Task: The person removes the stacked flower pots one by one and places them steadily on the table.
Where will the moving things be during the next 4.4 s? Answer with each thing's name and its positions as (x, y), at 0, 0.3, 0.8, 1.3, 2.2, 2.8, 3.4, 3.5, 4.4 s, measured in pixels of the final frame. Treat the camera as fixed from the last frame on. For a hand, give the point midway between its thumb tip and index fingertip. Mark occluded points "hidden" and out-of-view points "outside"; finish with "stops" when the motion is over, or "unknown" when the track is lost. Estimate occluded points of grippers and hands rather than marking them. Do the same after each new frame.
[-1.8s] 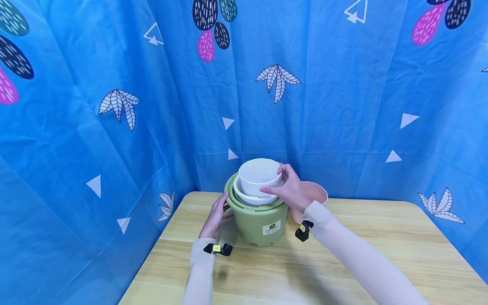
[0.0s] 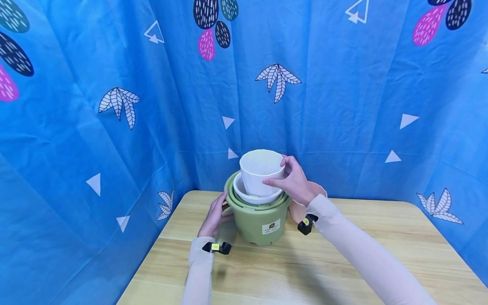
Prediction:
white ribbed flower pot: (262, 173) (262, 171) (264, 170) (267, 167) (276, 162) (292, 161) (304, 162) (306, 161) (326, 166)
right hand: (271, 173) (272, 172) (273, 170) (276, 166) (287, 160) (302, 160) (315, 160) (317, 160) (337, 165)

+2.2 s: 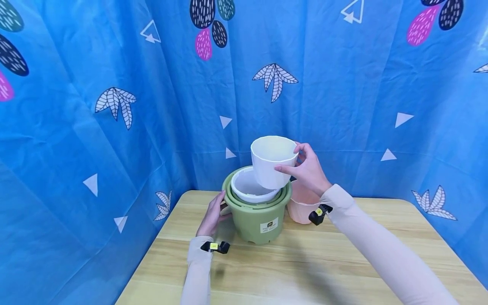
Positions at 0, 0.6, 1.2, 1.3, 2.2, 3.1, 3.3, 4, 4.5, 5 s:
white ribbed flower pot: (274, 161) (289, 160) (301, 160) (303, 160) (323, 164) (341, 172) (344, 174) (345, 184) (345, 190) (344, 197)
right hand: (284, 159) (299, 159) (312, 159) (314, 159) (333, 163) (350, 172) (353, 174) (353, 185) (352, 189) (350, 195)

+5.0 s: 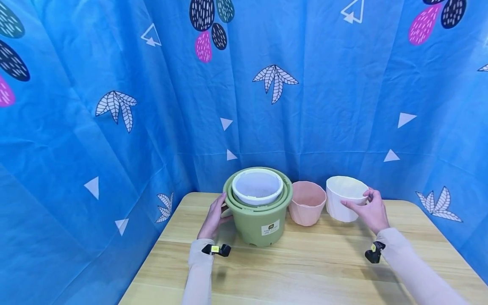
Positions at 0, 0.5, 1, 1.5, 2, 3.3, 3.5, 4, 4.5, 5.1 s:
right hand: (352, 197) (351, 204) (352, 207) (352, 208) (352, 208) (353, 204) (355, 201) (350, 198) (344, 190) (328, 184)

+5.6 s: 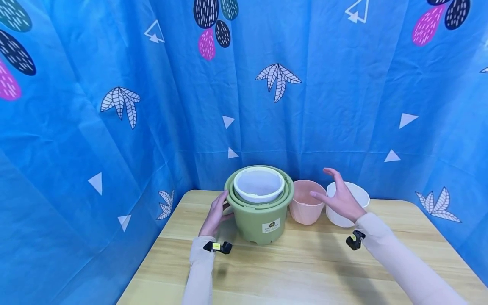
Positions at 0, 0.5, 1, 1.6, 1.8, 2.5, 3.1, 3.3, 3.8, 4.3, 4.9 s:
right hand: (317, 180) (309, 179) (301, 178) (289, 179) (287, 179) (277, 185) (272, 195) (273, 196) (271, 197) (271, 198) (271, 193)

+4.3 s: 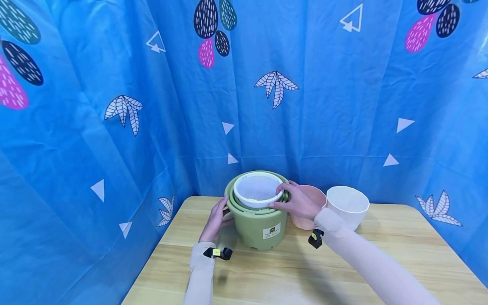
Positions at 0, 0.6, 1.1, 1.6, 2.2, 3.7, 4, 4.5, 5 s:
white flower pot with thick rim: (258, 190) (259, 189) (259, 186) (260, 182) (262, 181) (266, 174) (267, 173) (269, 172) (273, 171)
right hand: (270, 202) (271, 197) (272, 192) (274, 185) (275, 182) (281, 173) (282, 171) (285, 169) (289, 168)

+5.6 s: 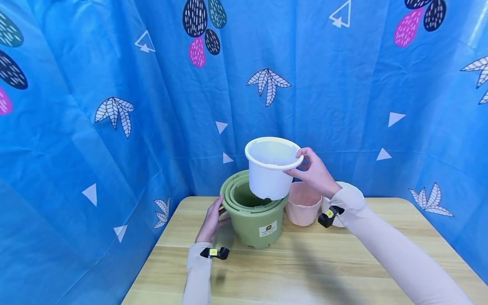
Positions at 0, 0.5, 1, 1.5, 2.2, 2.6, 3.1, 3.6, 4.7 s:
white flower pot with thick rim: (273, 168) (275, 168) (279, 169) (282, 169) (289, 170) (295, 171) (308, 172) (318, 176) (344, 186)
right hand: (289, 164) (293, 164) (296, 164) (299, 165) (308, 166) (313, 167) (327, 169) (339, 174) (366, 190)

